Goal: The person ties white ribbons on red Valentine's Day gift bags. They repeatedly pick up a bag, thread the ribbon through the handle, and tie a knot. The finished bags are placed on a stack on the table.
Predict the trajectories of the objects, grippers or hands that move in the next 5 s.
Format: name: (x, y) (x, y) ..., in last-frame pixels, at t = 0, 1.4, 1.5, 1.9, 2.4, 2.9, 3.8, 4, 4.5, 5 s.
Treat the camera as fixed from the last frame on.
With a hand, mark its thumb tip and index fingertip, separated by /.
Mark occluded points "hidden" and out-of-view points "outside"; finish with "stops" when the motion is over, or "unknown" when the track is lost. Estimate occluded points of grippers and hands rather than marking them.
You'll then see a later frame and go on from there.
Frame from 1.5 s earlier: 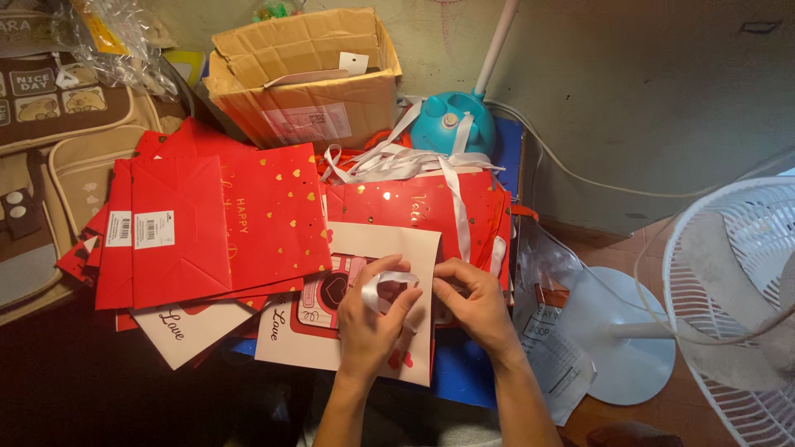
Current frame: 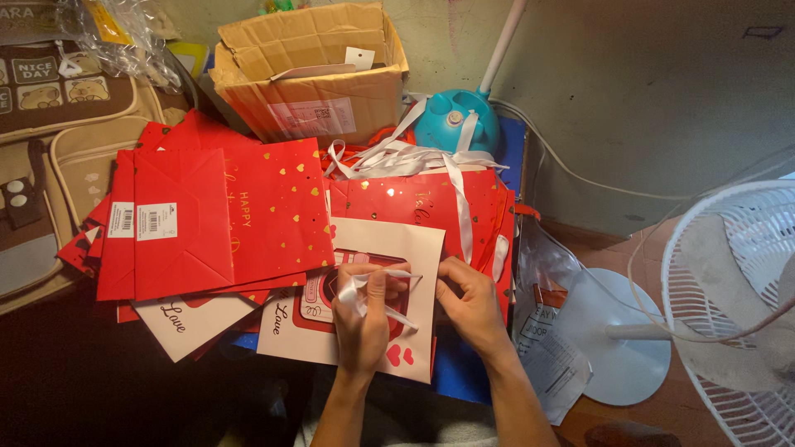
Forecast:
white "Packed with Love" gift bag: (352, 296) (361, 279) stops
white ribbon: (366, 292) (320, 274) (319, 275) (336, 293) (422, 291) (477, 281) (444, 293) (463, 279) (459, 293) (460, 295)
left hand: (380, 268)/(383, 266) (445, 309)/(413, 292) (439, 305)/(413, 294) (429, 303)/(417, 296) (429, 303)/(416, 297) (430, 302)/(417, 296) (431, 304)/(416, 277) (438, 306)/(418, 276) (426, 302)/(421, 295) (427, 313)/(427, 301)
right hand: (429, 280)/(425, 275) (440, 303)/(437, 290) (438, 302)/(436, 292) (438, 305)/(438, 280) (441, 300)/(438, 280) (483, 280)/(491, 266) (441, 298)/(445, 284) (450, 302)/(462, 260) (445, 300)/(446, 281) (448, 301)/(448, 283)

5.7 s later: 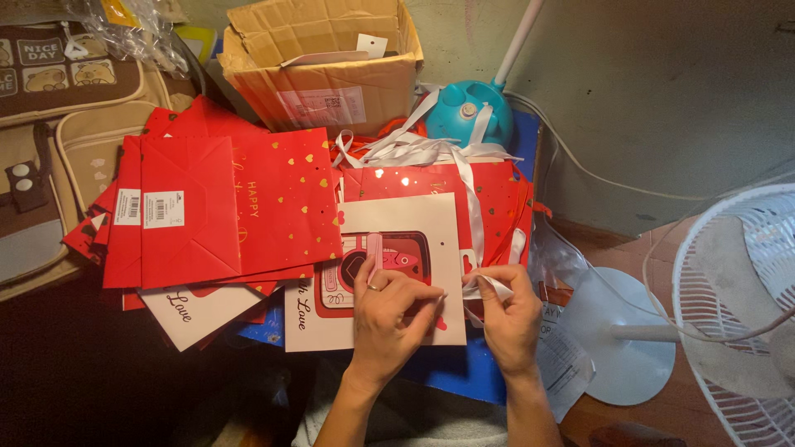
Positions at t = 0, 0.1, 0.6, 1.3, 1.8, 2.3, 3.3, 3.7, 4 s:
white ribbon: (489, 288) (498, 290) (495, 264) (465, 314) (472, 320) (477, 310) (473, 312) (473, 299) (540, 212)
left hand: (437, 301)/(438, 293) (439, 304)/(439, 295) (449, 297)/(446, 289) (439, 299)/(439, 291) (443, 297)/(442, 295) (447, 295)/(446, 291) (457, 305)/(438, 293) (432, 297)/(427, 291) (436, 301)/(428, 302)
right hand: (480, 277)/(481, 276) (504, 269)/(509, 269) (542, 247)/(542, 241) (471, 300)/(471, 286) (478, 296)/(482, 291) (482, 287)/(486, 284) (478, 294)/(481, 291) (486, 286)/(491, 282) (532, 207)/(532, 203)

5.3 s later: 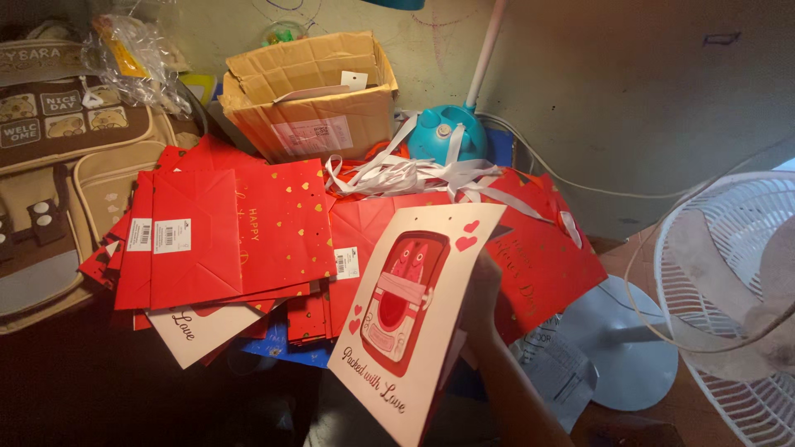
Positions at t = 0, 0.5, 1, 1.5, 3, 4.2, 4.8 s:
white "Packed with Love" gift bag: (407, 304) (464, 243) (493, 208) (500, 238) (354, 285) (343, 283) (351, 284)
white ribbon: hidden hidden hidden hidden (413, 285) (382, 279) (390, 279)
red Valentine's gift bag with white handle: (528, 258) (528, 258) (528, 258) (437, 269) (477, 248) stops
right hand: (462, 254)/(452, 256) (447, 233)/(436, 235) (442, 227)/(430, 227) (509, 232)/(494, 231) (421, 290)/(430, 285) (461, 289)/(456, 278) (432, 282)/(424, 277)

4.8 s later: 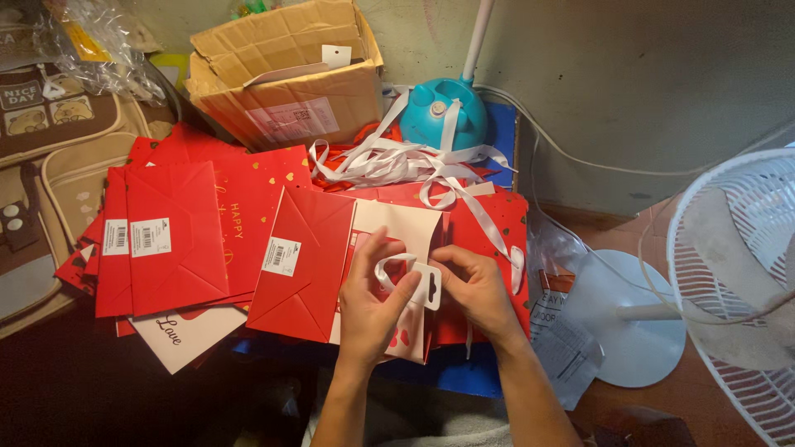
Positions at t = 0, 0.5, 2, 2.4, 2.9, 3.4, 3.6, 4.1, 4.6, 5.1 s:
white "Packed with Love" gift bag: (348, 273) (348, 274) (348, 271) (350, 271) (352, 270) (349, 272) (349, 259) stops
white ribbon: (388, 267) (383, 274) (389, 266) (391, 267) (388, 264) (346, 240) (344, 240) (352, 241) (371, 260) (395, 267)
left hand: (410, 276)/(383, 237) (403, 261)/(390, 238) (404, 256)/(407, 255) (402, 258)/(409, 253) (396, 256)/(400, 253) (418, 307)/(408, 268) (443, 318)/(410, 262) (412, 282)/(405, 277) stops
right hand: (431, 268)/(424, 262) (433, 266)/(424, 259) (432, 264)/(424, 261) (432, 262)/(429, 261) (431, 264)/(430, 254) (436, 257)/(430, 232) (453, 247)/(440, 224) (422, 286)/(418, 266) (453, 255)/(453, 243) (447, 255)/(447, 248)

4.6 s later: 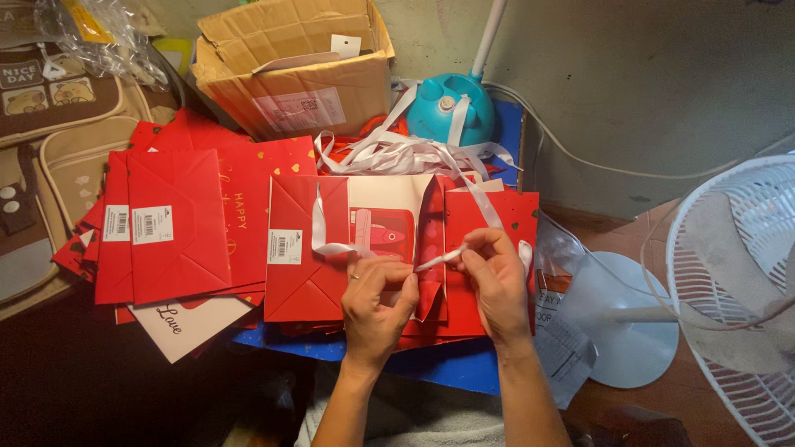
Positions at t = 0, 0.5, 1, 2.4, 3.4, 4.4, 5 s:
white ribbon: (373, 255) (397, 262) (428, 263) (461, 270) (449, 286) (464, 280) (433, 155)
left hand: (413, 277)/(410, 274) (414, 278)/(409, 275) (416, 279)/(411, 276) (420, 284)/(407, 263) (414, 279)/(411, 258) (406, 279)/(407, 265) (458, 318)/(440, 253)
right hand: (454, 252)/(455, 240) (448, 252)/(449, 244) (441, 260)/(441, 252) (445, 260)/(444, 257) (435, 285)/(423, 263) (453, 267)/(445, 256) (429, 156)/(434, 115)

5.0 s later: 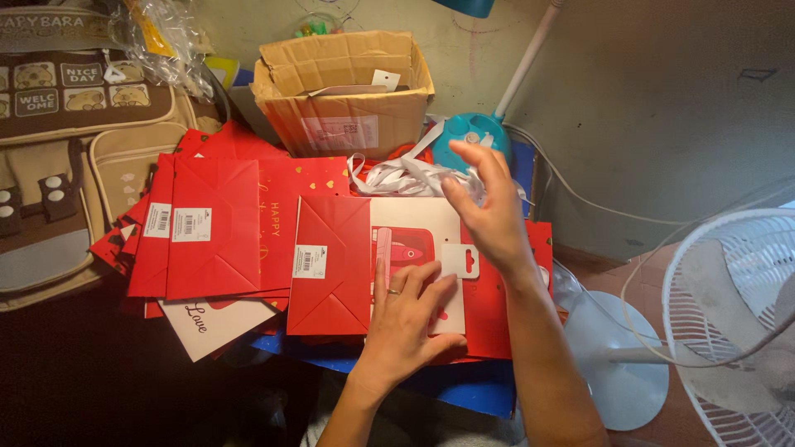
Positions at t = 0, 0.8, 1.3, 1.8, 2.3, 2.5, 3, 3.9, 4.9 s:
white "Packed with Love" gift bag: (375, 266) (190, 231) (294, 219) (245, 223) stops
red Valentine's gift bag with white handle: (482, 292) (455, 285) (453, 288) (454, 288) (429, 303) (421, 301) (406, 305) (381, 300) (381, 310)
white ribbon: (496, 241) (496, 241) (496, 241) (496, 241) (496, 241) (486, 252) (476, 249) (491, 195) hidden
left hand: (463, 342)/(450, 277) (149, 368)/(147, 337) (333, 272)/(331, 256) (342, 261)/(331, 237) (423, 296)/(397, 248) (410, 295)/(383, 252) (450, 292)/(447, 278) (429, 288)/(428, 280) (423, 312)/(415, 311)
right hand: (448, 185)/(456, 148) (474, 240)/(465, 225) (467, 242)/(456, 230) (447, 251)/(441, 239) (447, 268)/(435, 248) (493, 271)/(485, 254) (467, 268)/(479, 266) (471, 229)/(467, 221) (437, 305)/(434, 282)

